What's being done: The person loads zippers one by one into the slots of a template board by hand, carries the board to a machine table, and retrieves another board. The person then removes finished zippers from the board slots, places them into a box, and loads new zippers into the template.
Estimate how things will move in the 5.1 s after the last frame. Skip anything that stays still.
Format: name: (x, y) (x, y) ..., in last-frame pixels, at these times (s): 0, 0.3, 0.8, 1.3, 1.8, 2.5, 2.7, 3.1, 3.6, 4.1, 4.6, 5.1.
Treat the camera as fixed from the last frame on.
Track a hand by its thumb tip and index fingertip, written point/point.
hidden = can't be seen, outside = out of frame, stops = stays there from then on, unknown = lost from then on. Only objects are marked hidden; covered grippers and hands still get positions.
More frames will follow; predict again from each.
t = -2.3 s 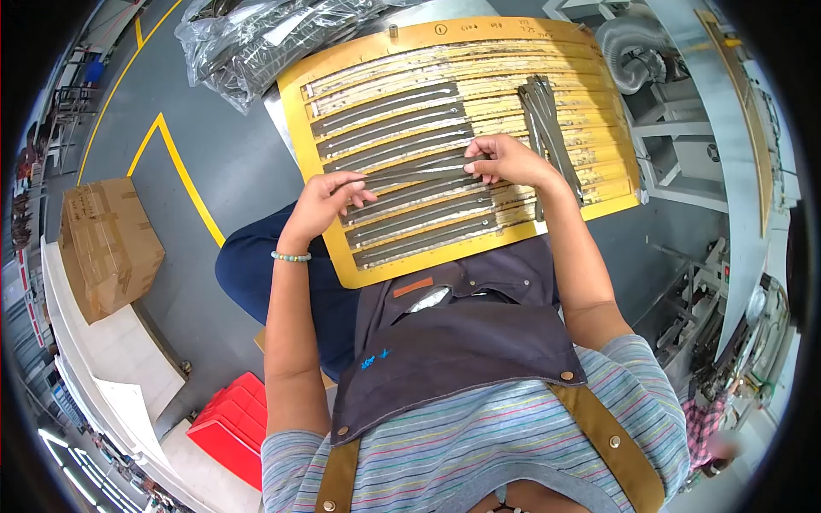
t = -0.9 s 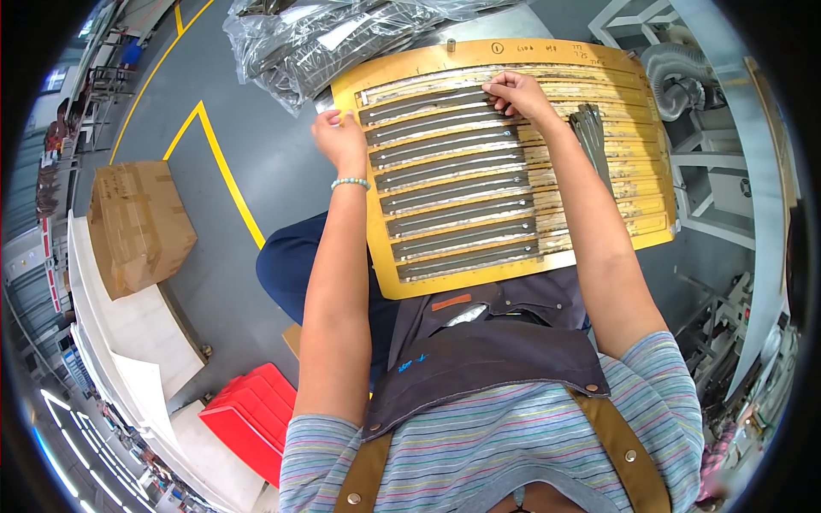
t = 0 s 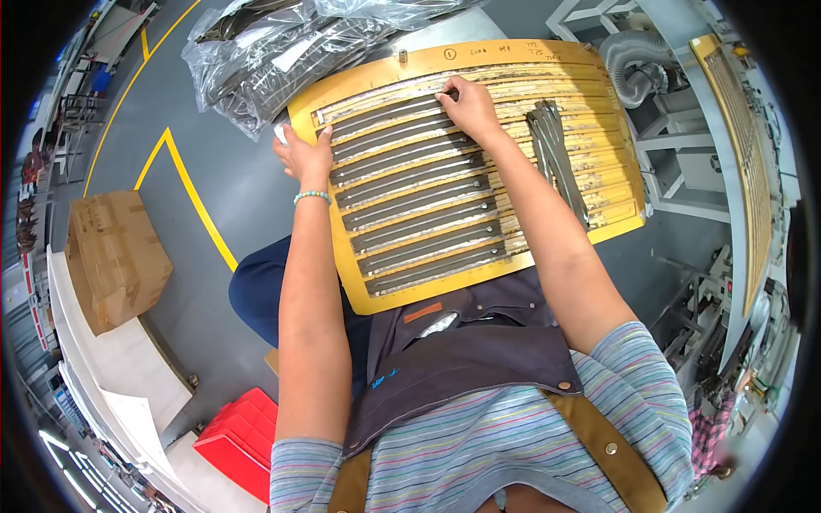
dark grey zipper: hidden hidden hidden hidden hidden hidden hidden hidden (562, 183) (442, 212) (380, 106) (375, 92)
left hand: (330, 129)/(284, 126) (329, 130)/(284, 125) (339, 128)/(313, 109) (442, 119)/(453, 101) (439, 123)/(449, 104) (312, 158)/(316, 139) (347, 150)/(352, 129) (416, 129)/(425, 111) (341, 152)/(348, 129) (435, 214)/(439, 211) (322, 122)/(323, 125) (319, 112)/(311, 116)
right hand: (438, 97)/(446, 93) (438, 96)/(444, 92) (475, 82)/(488, 77) (493, 80)/(499, 83) (493, 82)/(497, 84) (551, 102)/(550, 102) (564, 120)/(562, 120) (537, 126)/(549, 121) (563, 130)/(561, 119) (463, 198)/(459, 191) (448, 96)/(448, 99) (434, 77)/(437, 79)

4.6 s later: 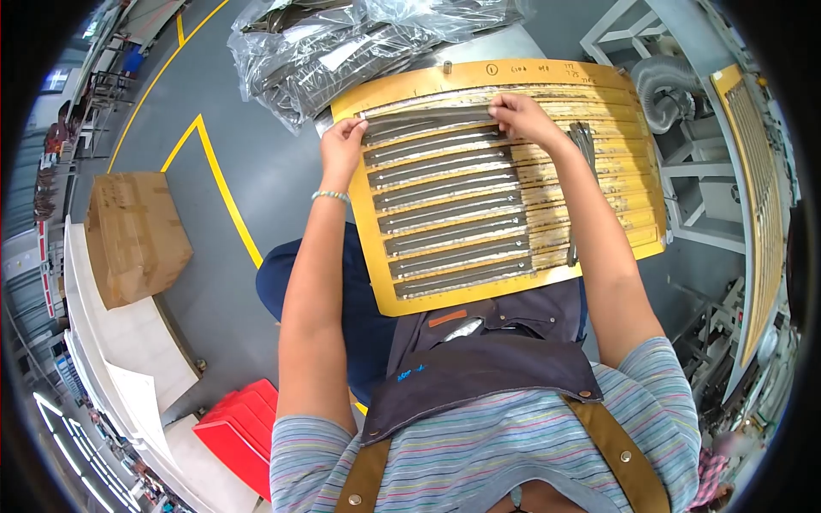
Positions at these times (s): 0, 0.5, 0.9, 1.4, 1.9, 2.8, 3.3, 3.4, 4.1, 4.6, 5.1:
bundle of dark grey zippers: (586, 156) (586, 156) (586, 156) (586, 156) (586, 156) (586, 156) (586, 156) (586, 156) (591, 185) (583, 187) (583, 54)
left hand: (365, 124)/(365, 127) (362, 114)/(354, 117) (354, 109)/(330, 108) (366, 113)/(326, 108) (364, 112)/(325, 107) (488, 114)/(494, 98) (419, 122)/(429, 104) (393, 129)/(405, 110) (437, 121)/(442, 105) (459, 120)/(467, 100) (389, 142)/(383, 118)
right hand: (489, 111)/(488, 113) (476, 91)/(478, 93) (470, 90)/(477, 94) (473, 90)/(480, 91) (470, 91)/(477, 86) (540, 99)/(543, 98) (542, 99)/(543, 98) (540, 99)/(541, 97) (590, 197)/(601, 186) (569, 159)/(584, 138) (610, 17)/(607, 17)

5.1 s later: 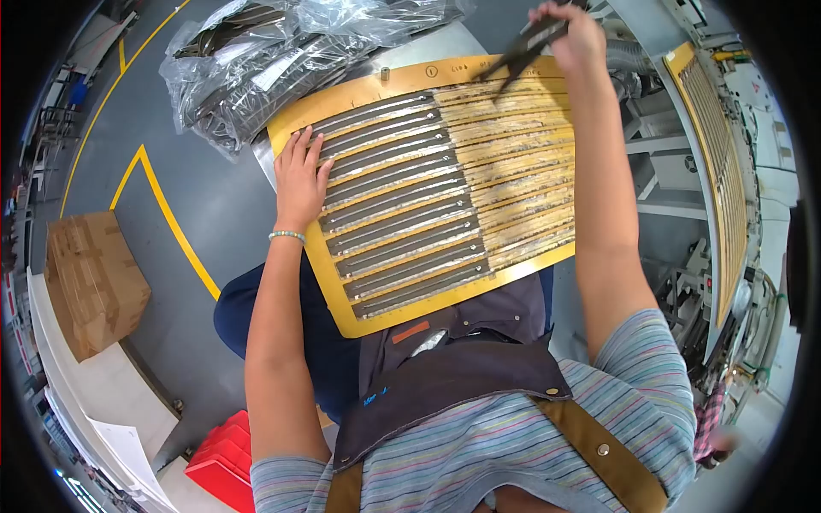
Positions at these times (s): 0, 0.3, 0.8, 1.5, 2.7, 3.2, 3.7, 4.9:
bundle of dark grey zippers: (527, 47) (496, 45) (437, 44) (437, 44) hidden hidden hidden hidden
left hand: (328, 160)/(320, 135) (326, 160)/(319, 136) (304, 160)/(287, 140) (318, 219)/(290, 202) (317, 237)/(290, 223) (437, 213)/(450, 191) (457, 208)/(471, 185) (442, 264)/(454, 241)
right hand: (555, 7)/(552, 7) outside (420, 67)/(400, 55) (417, 141)/(399, 126) (503, 153)/(495, 135) (523, 195)/(525, 173) stops

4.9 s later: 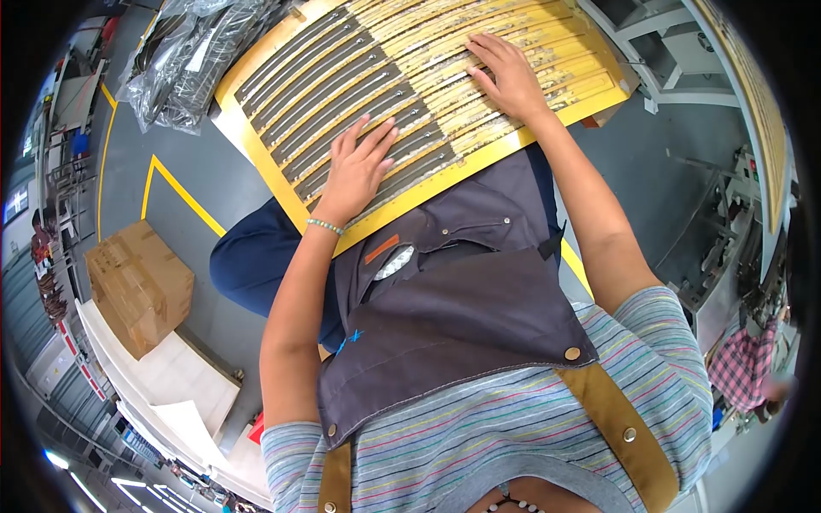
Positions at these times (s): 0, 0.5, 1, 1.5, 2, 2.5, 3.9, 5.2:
left hand: (391, 161)/(397, 132) (394, 101)/(393, 95) (394, 95)/(395, 90) (394, 95)/(393, 91) (395, 101)/(395, 93) (408, 112)/(414, 90) (412, 159)/(422, 143) (420, 177)/(421, 144)
right hand: (473, 68)/(471, 42) (419, 89)/(414, 83) (407, 87)/(410, 85) (412, 85)/(406, 83) (408, 84)/(411, 82) (488, 75)/(491, 73) (442, 132)/(438, 129) (472, 115)/(473, 108)

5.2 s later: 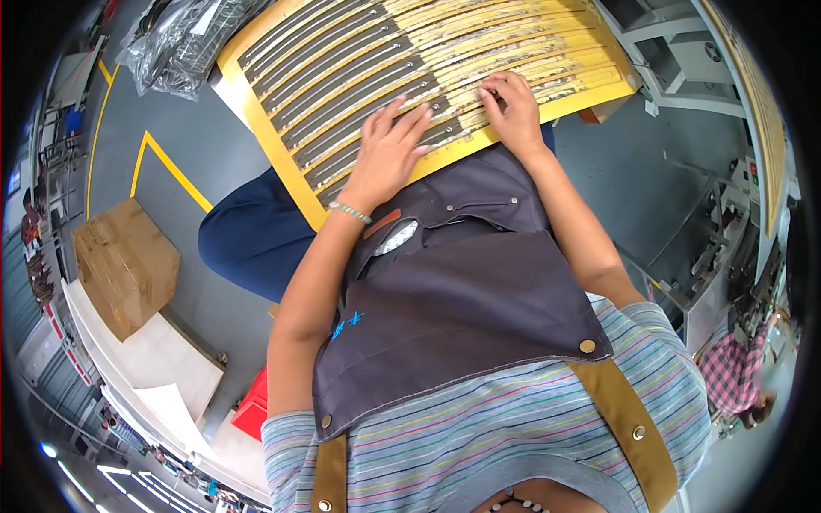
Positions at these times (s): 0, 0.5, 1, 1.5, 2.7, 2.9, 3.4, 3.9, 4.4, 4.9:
left hand: (427, 149)/(429, 116) (315, 203)/(321, 177) (433, 166)/(446, 139) (445, 156)/(461, 132) (438, 172)/(446, 140) (346, 213)/(358, 180) (281, 182)/(275, 178) (260, 131)/(277, 143) stops
right hand: (483, 92)/(484, 85) (482, 91)/(484, 85) (476, 119)/(477, 114) (475, 110)/(472, 103) (470, 127)/(468, 122) (472, 137)/(465, 130) (392, 194)/(362, 181) (401, 169)/(371, 142) (344, 202)/(311, 176) (323, 180)/(299, 157)

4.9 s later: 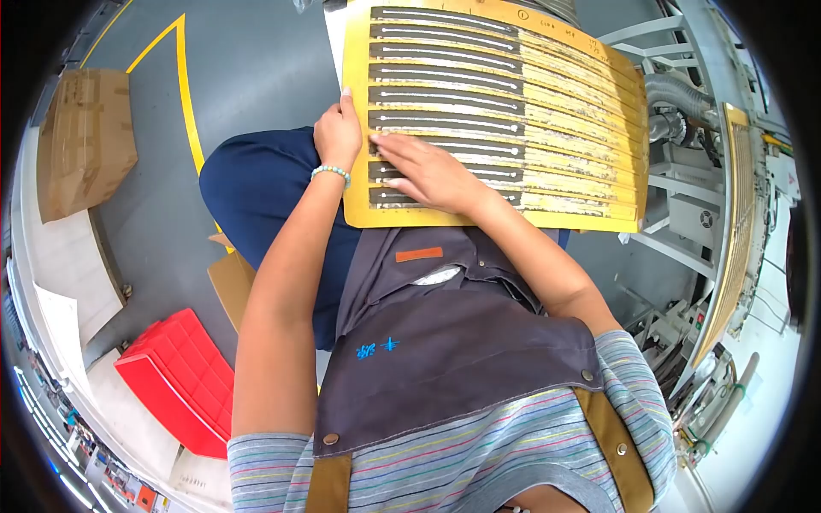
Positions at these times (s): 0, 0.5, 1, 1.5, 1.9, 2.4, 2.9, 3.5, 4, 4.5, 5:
yellow slotted template board: (523, 115) (524, 114) (524, 113) (523, 112) (523, 111) (522, 111) (523, 113) (517, 120) (548, 207) (686, 248) (673, 298)
right hand: (395, 180)/(384, 144) (383, 157)/(376, 121) (400, 128)/(394, 97) (419, 102)/(416, 75) (442, 75)/(439, 55) (420, 54)/(422, 37) (387, 53)/(390, 27) (607, 216)/(600, 200) (608, 306)/(606, 275) (663, 379)/(678, 351) (620, 423)/(632, 410)

